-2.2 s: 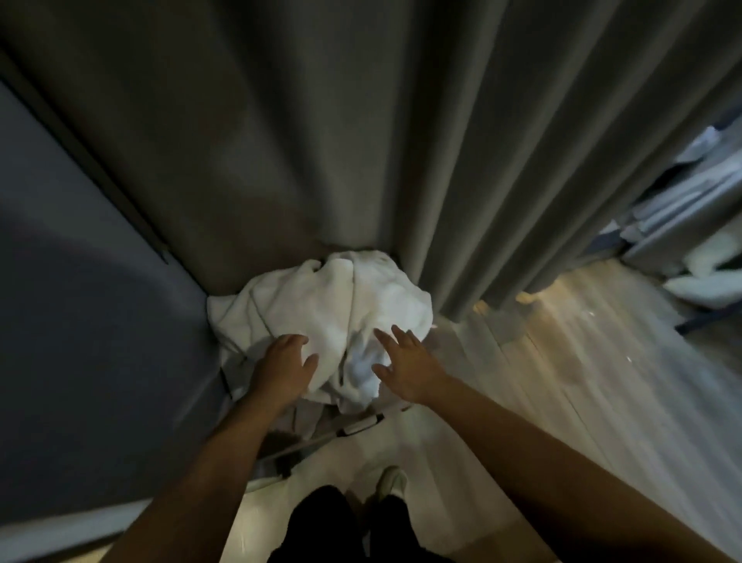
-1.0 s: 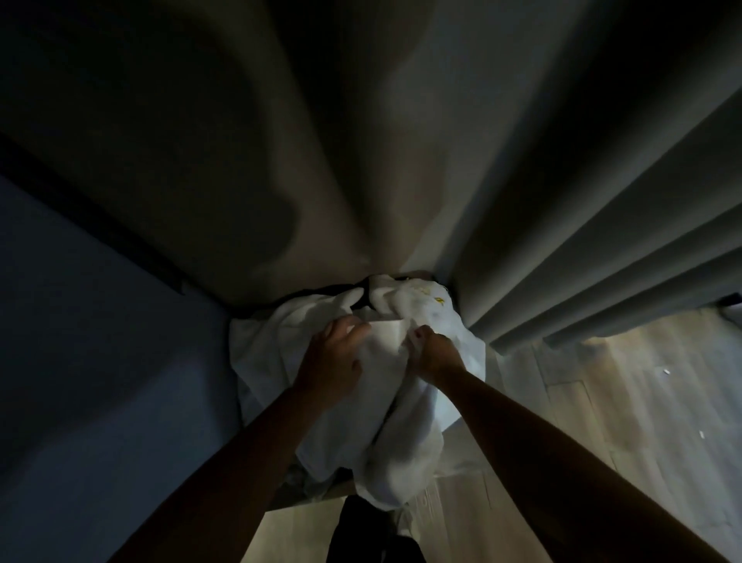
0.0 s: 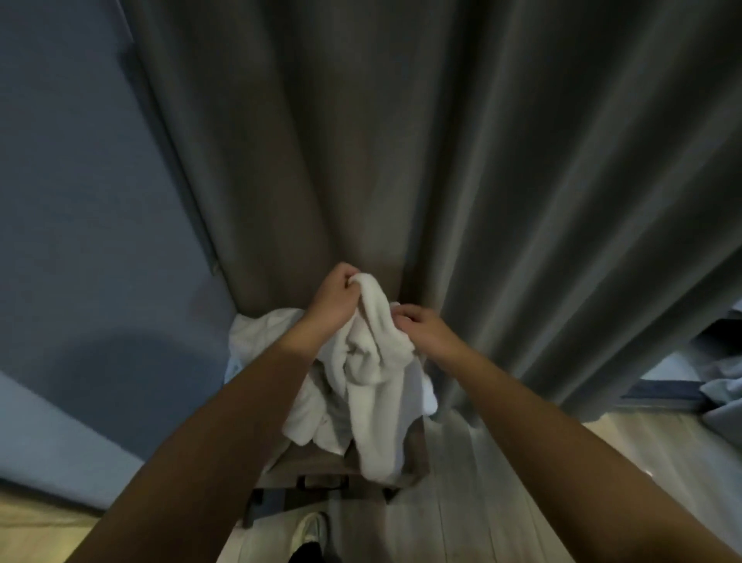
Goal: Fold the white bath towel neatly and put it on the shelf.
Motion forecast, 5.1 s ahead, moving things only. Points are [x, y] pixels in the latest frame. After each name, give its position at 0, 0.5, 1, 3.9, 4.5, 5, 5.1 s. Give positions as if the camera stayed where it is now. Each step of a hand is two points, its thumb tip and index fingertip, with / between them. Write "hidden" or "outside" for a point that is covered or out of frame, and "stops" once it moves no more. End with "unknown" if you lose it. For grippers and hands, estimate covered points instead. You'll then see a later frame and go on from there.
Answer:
white bath towel with gold lettering: [365, 383] [363, 349] [374, 348] outside outside outside outside
left hand: [354, 282]/[361, 278] [370, 195]/[379, 196] [407, 204]/[411, 198] unknown
right hand: [392, 320]/[384, 314] [393, 237]/[382, 236] [399, 242]/[395, 230] outside outside outside outside

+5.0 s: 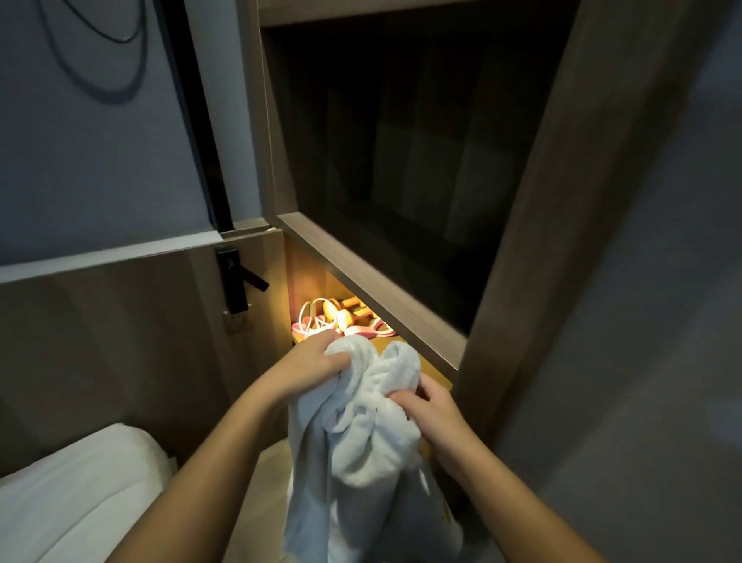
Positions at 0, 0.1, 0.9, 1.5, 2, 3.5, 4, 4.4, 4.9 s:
white bath towel with gold lettering: [365, 455] [347, 434] [248, 400] [130, 537] [113, 553] outside outside outside outside
left hand: [353, 354]/[349, 357] [340, 344]/[336, 345] [259, 345]/[267, 348] [147, 482]/[166, 482] [167, 490]/[188, 499] [262, 542]/[284, 542] [241, 556]/[241, 548] [248, 545]/[250, 537] [262, 514]/[257, 515]
right hand: [381, 389]/[384, 375] [367, 375]/[371, 361] [282, 371]/[288, 361] [159, 522]/[163, 525] [146, 532]/[157, 544] outside/[213, 562] outside outside/[251, 556] [253, 551]/[270, 542]

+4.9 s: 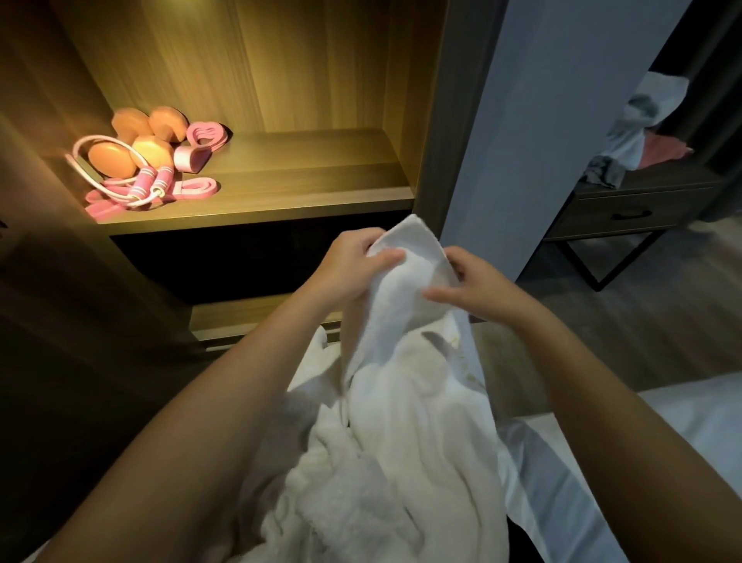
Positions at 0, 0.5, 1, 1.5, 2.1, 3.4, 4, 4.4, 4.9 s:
white bath towel with gold lettering: [388, 418] [386, 420] [385, 422] [387, 391] [370, 383] [353, 374] [335, 385] [346, 368] [327, 365]
left hand: [405, 248]/[403, 253] [392, 284]/[379, 298] [368, 282]/[359, 295] [334, 269]/[335, 284] [329, 289]/[318, 300] [259, 255]/[248, 263] [318, 238]/[292, 239] [255, 261]/[250, 271] [301, 210]/[296, 210]
right hand: [424, 288]/[424, 269] [430, 269]/[428, 268] [428, 287]/[443, 278] [494, 231]/[505, 226] [478, 218]/[468, 221] [457, 203]/[450, 201] [346, 224]/[343, 221] [405, 191]/[400, 188] [319, 235]/[302, 204]

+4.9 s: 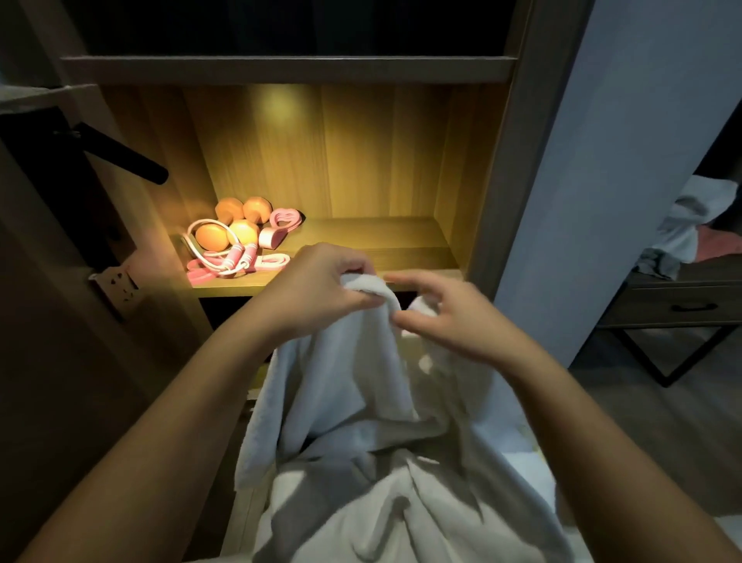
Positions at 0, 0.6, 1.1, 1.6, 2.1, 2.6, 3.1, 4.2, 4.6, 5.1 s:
white bath towel with gold lettering: [394, 435] [406, 409] [396, 444] [407, 428] [407, 446] [404, 483] [398, 492] [399, 493] [400, 504] [401, 393]
left hand: [382, 296]/[378, 295] [298, 281]/[302, 286] [373, 281]/[368, 296] [286, 320]/[296, 311] [280, 315]/[285, 325] [367, 379]/[379, 376] [375, 411]/[376, 393] [378, 413]/[383, 404] [376, 427]/[380, 416] [369, 274]/[362, 286]
right hand: [393, 316]/[380, 289] [476, 249]/[465, 256] [383, 301]/[384, 309] [439, 277]/[440, 287] [465, 315]/[462, 312] [427, 370]/[420, 379] [401, 402]/[395, 399] [387, 416]/[381, 409] [387, 416]/[386, 417] [377, 220]/[378, 228]

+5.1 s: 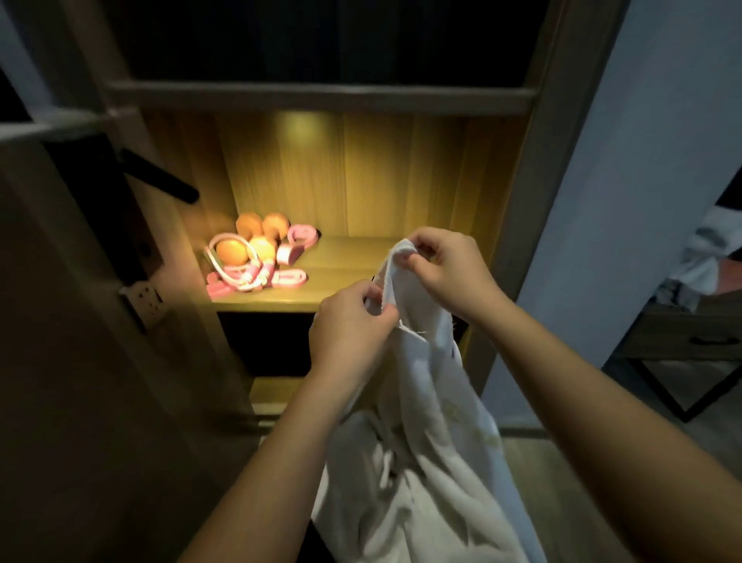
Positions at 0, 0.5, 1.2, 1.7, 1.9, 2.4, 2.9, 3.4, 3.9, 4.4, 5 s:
white bath towel with gold lettering: [417, 424] [416, 240] [456, 181] [464, 190] [454, 193] [450, 206] [440, 300] [430, 475] [403, 513] [394, 511] [397, 516]
left hand: [389, 303]/[382, 315] [380, 132]/[371, 143] [414, 71]/[422, 92] [395, 79]/[385, 114] [386, 124]/[383, 137] [367, 113]/[366, 119] [386, 235]/[383, 238] [416, 440]/[417, 445] [407, 496]/[406, 513] [362, 533]/[363, 516] [388, 470]/[358, 465]
right hand: [399, 252]/[399, 259] outside outside outside outside outside [589, 146]/[579, 161] [505, 385]/[515, 395] [427, 485]/[414, 478] [426, 484]/[419, 479] [421, 491]/[425, 488]

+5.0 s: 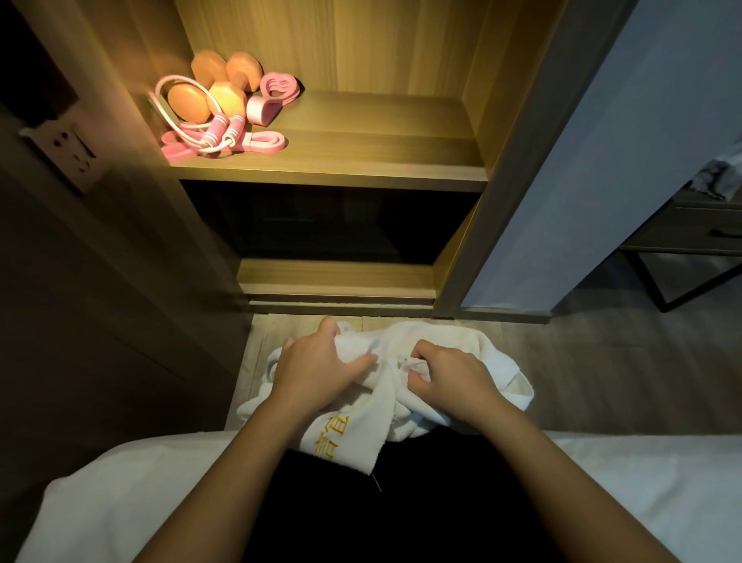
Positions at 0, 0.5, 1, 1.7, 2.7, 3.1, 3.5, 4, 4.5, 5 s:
white bath towel with gold lettering: [380, 389] [371, 387] [373, 381] [376, 381] [358, 370] [380, 384] [373, 382] [361, 384] [375, 363] [363, 368]
left hand: [373, 348]/[341, 342] [318, 370]/[304, 353] [278, 299]/[286, 303] [287, 307]/[297, 307] [241, 286]/[246, 291] [342, 360]/[342, 359] [347, 362]/[339, 361] [323, 368]/[330, 360] [300, 356]/[304, 352] [330, 409]/[334, 398]
right hand: [407, 368]/[411, 366] [410, 364]/[417, 363] [417, 358]/[423, 355] [419, 356]/[425, 354] [428, 347]/[434, 341] [423, 353]/[425, 340] [377, 399]/[363, 384] [376, 373]/[356, 360] [386, 328]/[382, 344] [385, 339]/[380, 349]

